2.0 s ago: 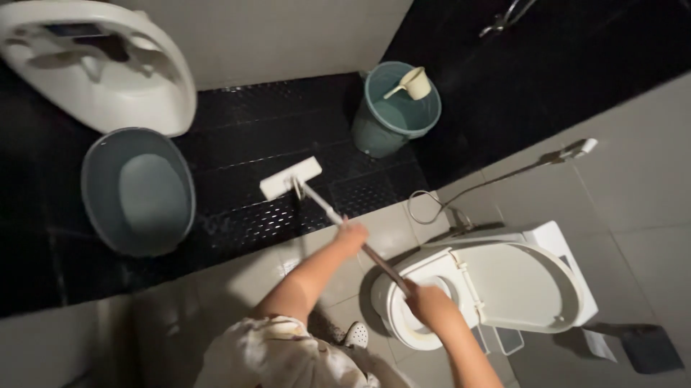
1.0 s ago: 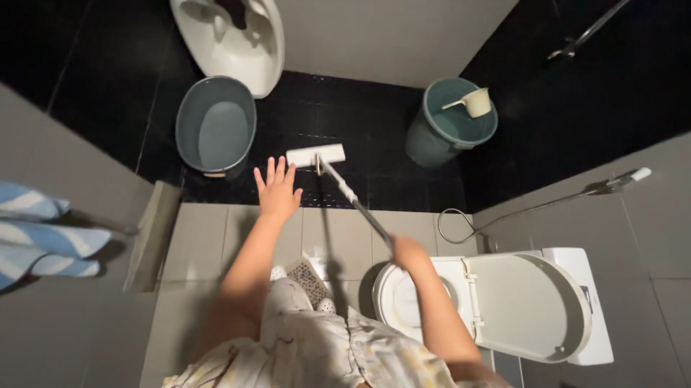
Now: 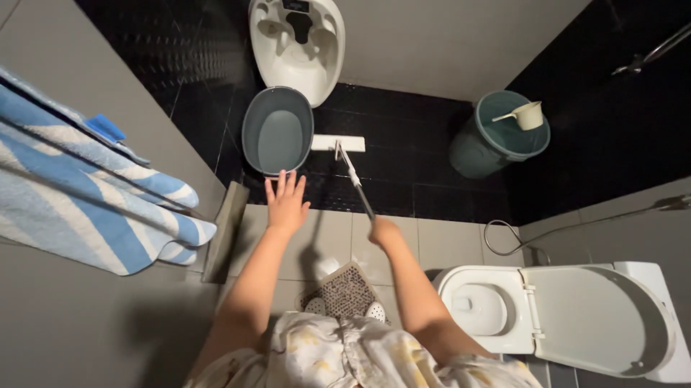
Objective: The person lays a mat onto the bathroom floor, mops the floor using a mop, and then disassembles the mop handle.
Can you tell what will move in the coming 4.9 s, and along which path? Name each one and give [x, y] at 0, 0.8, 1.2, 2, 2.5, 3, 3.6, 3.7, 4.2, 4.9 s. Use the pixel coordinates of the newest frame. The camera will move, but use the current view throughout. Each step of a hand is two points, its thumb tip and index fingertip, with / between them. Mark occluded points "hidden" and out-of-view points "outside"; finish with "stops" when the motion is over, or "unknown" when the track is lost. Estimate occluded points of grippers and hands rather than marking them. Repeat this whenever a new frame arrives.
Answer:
flat mop with white head and metal handle: [354, 178] [364, 203] [382, 189] [480, 251] [466, 215] [447, 194] [458, 126] [460, 117] [454, 138] [425, 123]
left hand: [308, 205]/[303, 178] [334, 200]/[332, 172] [338, 223]/[337, 193] [439, 252]/[441, 223] [436, 233]/[441, 206] [417, 178]/[423, 151] [400, 149]/[401, 124] [402, 146]/[402, 121] [416, 128]/[415, 104] [388, 145]/[384, 120]
right hand: [377, 233]/[376, 228] [398, 265]/[400, 250] [421, 237]/[418, 228] [516, 330]/[516, 314] [491, 291]/[487, 275] [470, 262]/[466, 249] [471, 169]/[469, 169] [475, 158]/[473, 158] [491, 194]/[485, 182] [434, 173]/[434, 165]

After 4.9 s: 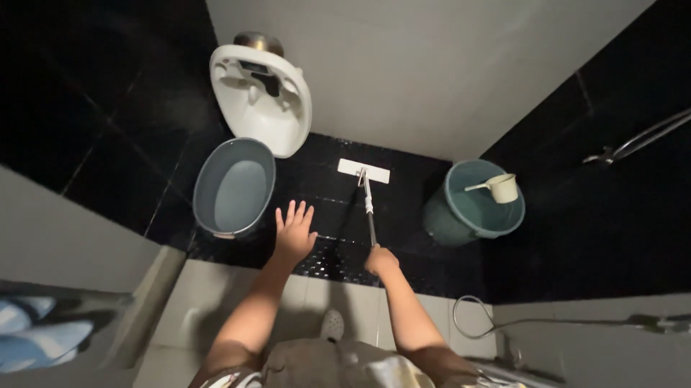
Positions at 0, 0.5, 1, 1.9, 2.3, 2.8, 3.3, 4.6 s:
flat mop with white head and metal handle: [369, 205] [341, 235] [325, 224] [341, 243] [404, 339] [448, 387] [434, 333] [326, 325]
left hand: [315, 235]/[311, 208] [282, 247]/[277, 218] [273, 253]/[270, 223] [292, 286]/[294, 254] [363, 332]/[370, 299] [384, 368]/[395, 334] [386, 367]/[397, 333] [275, 287]/[275, 256]
right hand: [373, 263]/[377, 251] [367, 300]/[367, 281] [342, 287]/[348, 269] [374, 301]/[374, 292] outside outside outside outside

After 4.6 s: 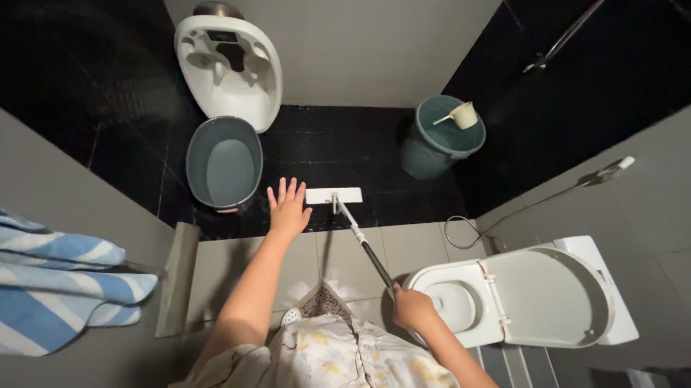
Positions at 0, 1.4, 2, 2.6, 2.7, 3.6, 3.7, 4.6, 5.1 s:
flat mop with white head and metal handle: [357, 233] [296, 173] [335, 256] [350, 280] [354, 279] [375, 195] [372, 193] [364, 128] [363, 148]
left hand: [309, 210]/[302, 184] [262, 230]/[248, 205] [324, 272]/[313, 245] [387, 315]/[377, 288] [401, 315]/[388, 291] [356, 234]/[356, 208] [346, 217]/[344, 193] [320, 178]/[311, 158] [328, 149]/[318, 128]
right hand: [402, 307]/[398, 284] [319, 221]/[322, 212] [394, 325]/[382, 299] [407, 355]/[404, 331] [418, 358]/[417, 341] [397, 253]/[396, 241] [393, 256]/[392, 244] [381, 166]/[382, 163] [405, 199]/[399, 186]

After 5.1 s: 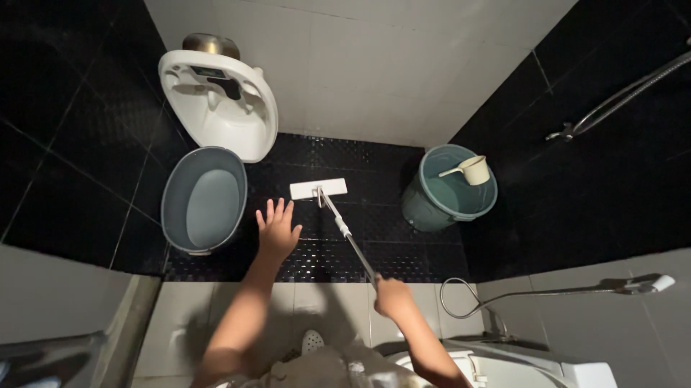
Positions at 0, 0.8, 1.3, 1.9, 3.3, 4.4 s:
flat mop with white head and metal handle: [342, 226] [324, 238] [295, 242] [292, 323] outside [381, 314]
left hand: [299, 227]/[290, 202] [274, 251]/[264, 224] [241, 290]/[231, 259] [244, 314]/[235, 281] outside/[395, 362] [328, 331]/[334, 297]
right hand: [383, 297]/[379, 277] [365, 309]/[363, 284] [322, 304]/[325, 291] outside/[346, 384] outside outside/[391, 384]

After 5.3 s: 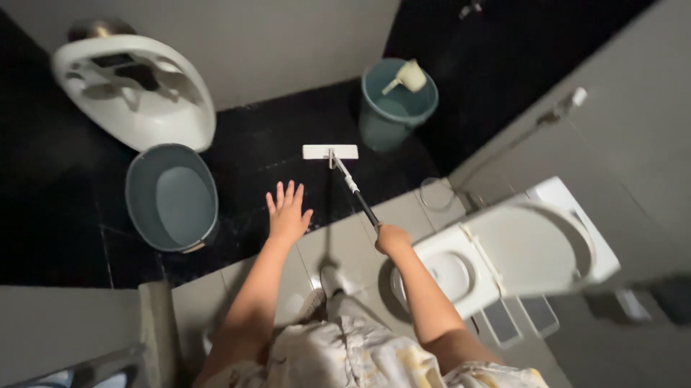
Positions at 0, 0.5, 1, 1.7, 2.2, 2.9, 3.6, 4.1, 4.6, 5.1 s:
flat mop with white head and metal handle: [351, 184] [342, 122] [317, 179] [300, 240] [294, 270] [291, 259] [453, 199] [408, 212] [303, 248] [259, 262]
left hand: [310, 212]/[300, 186] [282, 186]/[265, 165] [280, 193]/[261, 171] [257, 282]/[230, 263] [341, 270]/[335, 256] [332, 247]/[326, 244] [467, 214]/[466, 213] [450, 211]/[447, 207] [352, 234]/[347, 235] [303, 259]/[303, 258]
right hand: [385, 239]/[380, 229] [364, 163]/[363, 157] [374, 228]/[368, 212] [369, 286]/[357, 267] [384, 305]/[363, 285] [360, 241]/[372, 248] [524, 198]/[534, 211] [534, 177]/[545, 185] [411, 208]/[419, 215] [351, 248]/[359, 254]

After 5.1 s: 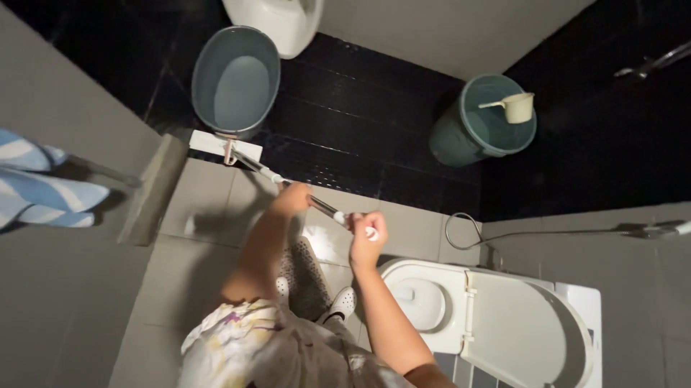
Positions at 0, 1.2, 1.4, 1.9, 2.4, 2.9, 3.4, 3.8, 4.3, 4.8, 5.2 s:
flat mop with white head and metal handle: [272, 176] [420, 170] [405, 176] [364, 170] [349, 156] [347, 109] [346, 171] [318, 151] [331, 179] [385, 230] [464, 258]
left hand: [310, 201]/[311, 201] [387, 211]/[395, 184] [361, 197]/[365, 167] [319, 180]/[317, 147] [299, 140]/[291, 104] [307, 138]/[297, 106] [310, 156]/[302, 123] [268, 200]/[255, 166] [281, 219]/[275, 189] [424, 273]/[419, 251] [477, 310]/[481, 291]
right hand: [358, 215]/[361, 225] [424, 232]/[425, 227] [405, 238]/[407, 234] [385, 236]/[385, 228] [378, 221]/[379, 209] [376, 165]/[377, 160] [409, 237]/[403, 219] [344, 214]/[347, 203] [384, 240]/[381, 224] [453, 329]/[454, 308] [517, 370]/[523, 351]

